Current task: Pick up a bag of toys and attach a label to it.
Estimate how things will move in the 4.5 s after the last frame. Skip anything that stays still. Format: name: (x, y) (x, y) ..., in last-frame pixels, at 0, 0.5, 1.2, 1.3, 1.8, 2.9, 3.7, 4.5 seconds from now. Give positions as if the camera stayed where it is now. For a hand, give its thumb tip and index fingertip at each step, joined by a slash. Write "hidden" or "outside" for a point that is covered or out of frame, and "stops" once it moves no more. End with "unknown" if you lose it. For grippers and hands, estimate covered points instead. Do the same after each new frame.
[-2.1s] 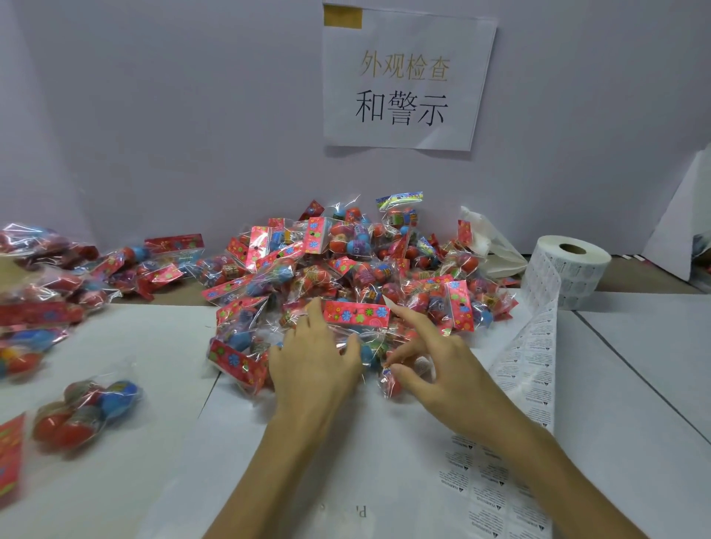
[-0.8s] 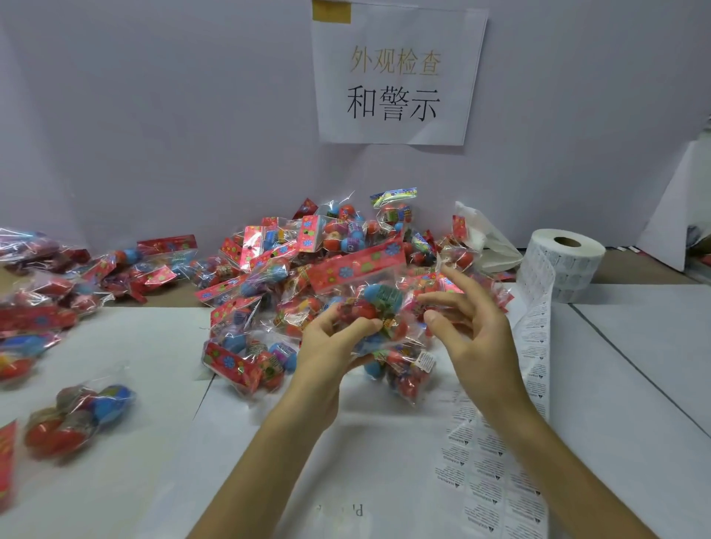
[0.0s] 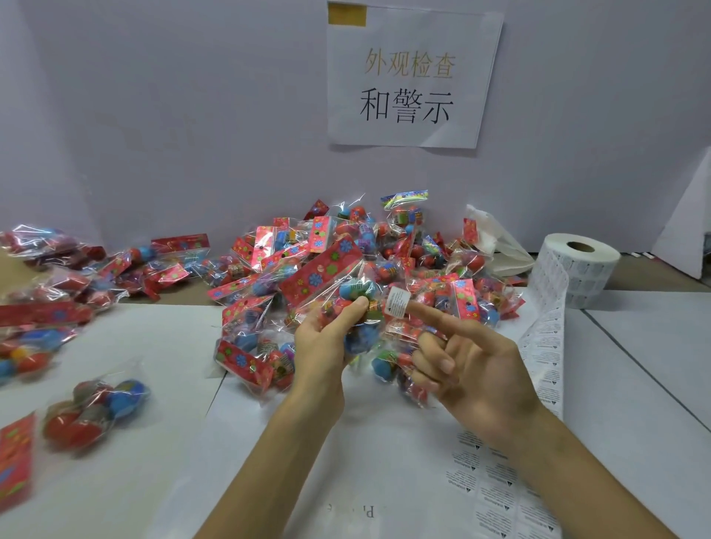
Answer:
clear bag of toy eggs with red header: (337, 298) (338, 293) (341, 297) (344, 295) (382, 292) (389, 296) (378, 294) (388, 294)
small white warning label: (397, 302) (387, 299) (389, 299) (391, 301) (413, 330) (421, 333) (410, 326) (413, 328)
left hand: (367, 302)/(364, 298) (366, 295)/(365, 296) (369, 297)/(370, 294) (370, 295)/(369, 292) (403, 311)/(392, 300) (423, 334)/(398, 300) (401, 318)/(391, 305) (414, 342)/(398, 308)
right hand: (435, 319)/(398, 307) (422, 328)/(388, 303) (404, 349)/(418, 293) (416, 333)/(421, 295) (418, 317)/(402, 321) (427, 313)/(411, 321) (407, 327)/(397, 311) (426, 318)/(411, 324)

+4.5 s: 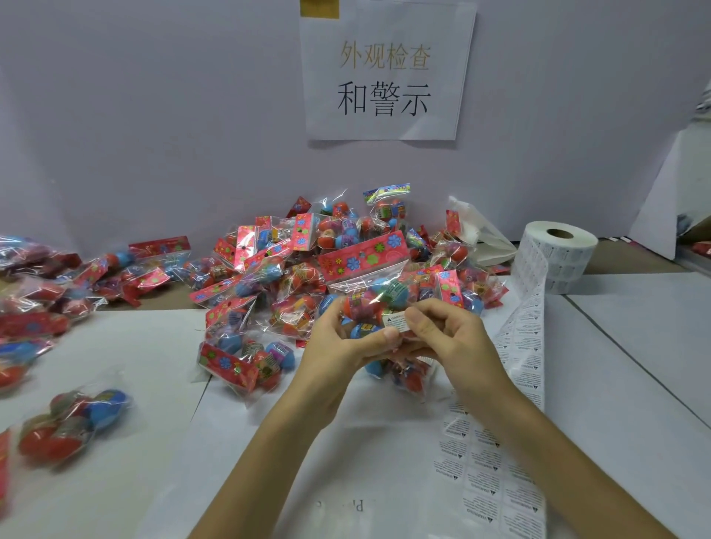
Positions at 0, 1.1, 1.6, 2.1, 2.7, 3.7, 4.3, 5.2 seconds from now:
clear bag of toy eggs with red header: (371, 289) (373, 294) (362, 294) (376, 304) (412, 323) (504, 273) hidden hidden
clear bag of toy eggs with red header: hidden hidden hidden hidden hidden hidden (430, 287) (424, 270)
left hand: (398, 335)/(381, 302) (398, 322)/(385, 305) (384, 315)/(381, 307) (391, 327)/(378, 299) (391, 331)/(394, 297) (351, 315)/(351, 315) (371, 329)/(380, 330) (389, 311)/(398, 350)
right hand: (409, 310)/(395, 318) (397, 317)/(390, 316) (394, 324)/(385, 312) (410, 311)/(395, 310) (430, 295)/(413, 290) (506, 265)/(512, 262) (541, 237)/(528, 229) (435, 246)/(440, 242)

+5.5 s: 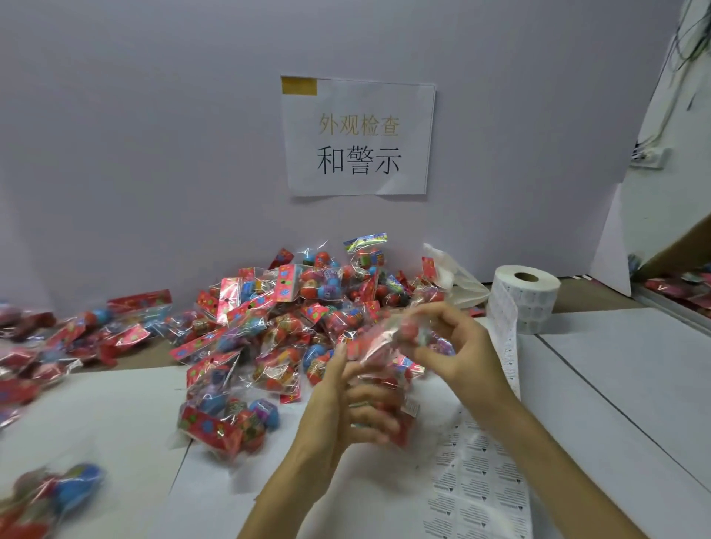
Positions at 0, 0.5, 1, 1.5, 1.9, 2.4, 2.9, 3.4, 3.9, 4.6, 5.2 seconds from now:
clear bag of toy eggs with blue-green header: (398, 420) (398, 420) (398, 420) (398, 420) (398, 420) (398, 420) (398, 420) (398, 420) (398, 420) (382, 358) (374, 364)
clear bag of toy eggs with red header: (387, 342) (347, 345) (376, 368) (381, 375) (372, 389) (357, 377) (328, 372) stops
strip of white labels on a roll: (480, 439) (480, 439) (480, 439) (480, 439) (480, 439) (480, 439) (480, 439) (438, 406) (500, 389) (522, 423) (522, 423)
left hand: (352, 344)/(395, 374) (345, 347)/(348, 350) (376, 394)/(369, 373) (392, 388)/(380, 371) (364, 378)/(371, 383) (343, 364)/(347, 371) (320, 362)/(287, 339) (357, 365)/(360, 382) (384, 392)/(379, 397) (376, 381)/(387, 351) (376, 362)/(366, 348)
right hand: (399, 349)/(407, 322) (409, 386)/(379, 368) (391, 357)/(382, 348) (392, 360)/(389, 365) (382, 371)/(387, 379) (416, 351)/(415, 339) (447, 347)/(490, 308) (440, 340)/(429, 341) (506, 343)/(507, 352) (406, 343)/(393, 345) (397, 390)/(390, 348)

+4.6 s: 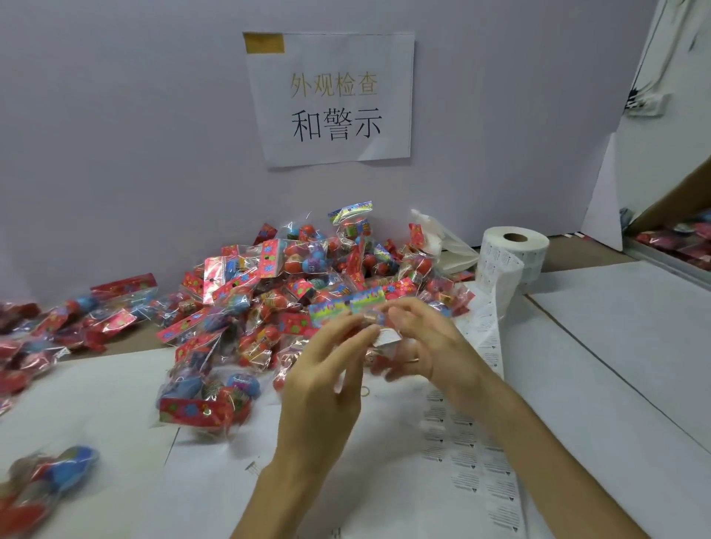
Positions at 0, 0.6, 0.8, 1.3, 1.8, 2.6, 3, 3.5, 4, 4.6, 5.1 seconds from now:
clear bag of toy eggs with blue-green header: (361, 328) (353, 334) (342, 358) (354, 355) (391, 367) (372, 375) (395, 349) (429, 346) outside hidden hidden
clear bag of toy eggs with red header: (384, 337) (384, 337) (384, 337) (384, 337) (384, 337) (384, 337) (384, 337) (384, 337) (384, 337) (384, 338) (379, 313)
left hand: (359, 350)/(367, 320) (357, 331)/(348, 319) (341, 338)/(349, 335) (352, 333)/(347, 325) (341, 329)/(352, 339) (357, 370)/(368, 355) (368, 341)/(388, 346) unknown
right hand: (386, 311)/(376, 314) (381, 357)/(372, 317) (362, 353)/(359, 347) (376, 342)/(378, 351) (412, 331)/(406, 335) (395, 351)/(379, 337) (421, 324)/(420, 316) (415, 324)/(419, 326) (592, 277)/(586, 269) (380, 344)/(398, 317) (389, 328)/(403, 278)

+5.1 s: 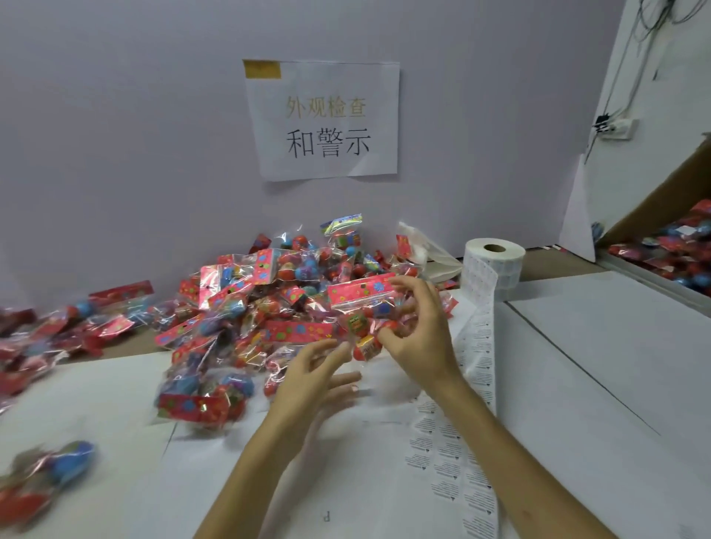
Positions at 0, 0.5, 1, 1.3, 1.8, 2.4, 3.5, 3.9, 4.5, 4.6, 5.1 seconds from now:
clear bag of toy eggs with red header: (367, 313) (318, 345) (325, 358) (330, 359) (355, 338) (326, 333) (312, 360) (293, 368) stops
strip of white labels on a roll: (472, 383) (472, 383) (472, 383) (472, 383) (472, 383) (472, 383) (472, 383) (400, 399) (401, 377) (392, 370) (353, 368)
left hand: (352, 346)/(341, 340) (319, 327)/(321, 338) (333, 343)/(339, 345) (334, 336)/(341, 346) (351, 343)/(336, 325) (328, 337)/(333, 335) (318, 349)/(284, 317) (353, 346)/(354, 358) (396, 424)/(403, 410) (387, 412)/(394, 395) (362, 387)/(374, 373)
right hand: (376, 328)/(388, 282) (336, 336)/(342, 307) (339, 335)/(337, 341) (343, 338)/(345, 345) (364, 320)/(362, 328) (362, 314)/(360, 311) (444, 318)/(503, 282) (393, 334)/(389, 335) (427, 296)/(421, 283) (433, 293)/(439, 279) (364, 355)/(375, 356)

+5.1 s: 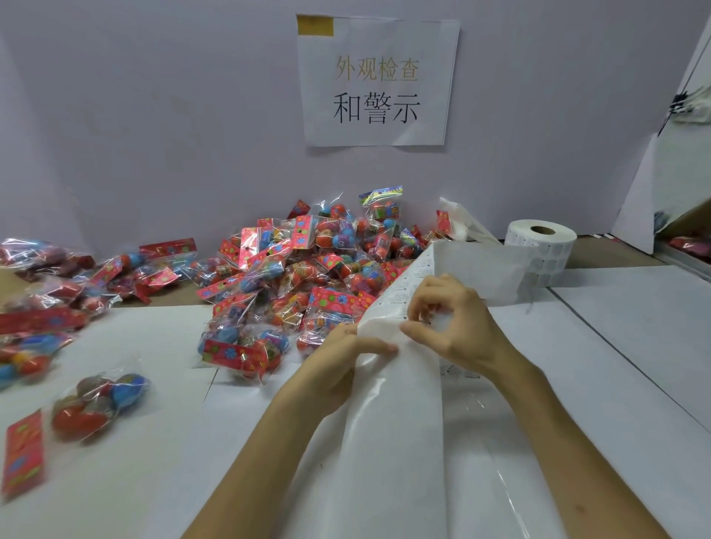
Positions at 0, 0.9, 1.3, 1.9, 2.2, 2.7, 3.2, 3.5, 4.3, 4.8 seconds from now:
clear bag of toy eggs with red header: (331, 318) (331, 318) (331, 318) (331, 318) (331, 318) (331, 318) (331, 318) (331, 318) (360, 329) (376, 312)
strip of white labels on a roll: (400, 328) (403, 335) (405, 334) (463, 375) (453, 388) stops
small white warning label: hidden hidden hidden hidden (410, 293) (393, 285) (405, 310) (401, 318) (395, 296) (409, 279)
left hand: (397, 354)/(410, 342) (397, 357)/(408, 342) (395, 360)/(406, 345) (437, 362)/(452, 364) (387, 298)/(425, 328) (371, 287)/(389, 287) (383, 300)/(390, 292) (399, 320)/(400, 322) (346, 308)/(342, 286) (363, 313)/(350, 291)
right hand: (402, 322)/(414, 324) (406, 343)/(425, 341) (418, 341)/(421, 345) (450, 269)/(452, 271) (422, 286)/(428, 286) (423, 281)/(414, 292) (409, 302)/(413, 310) (401, 317)/(405, 321) (398, 300)/(398, 296) (395, 322)/(413, 280)

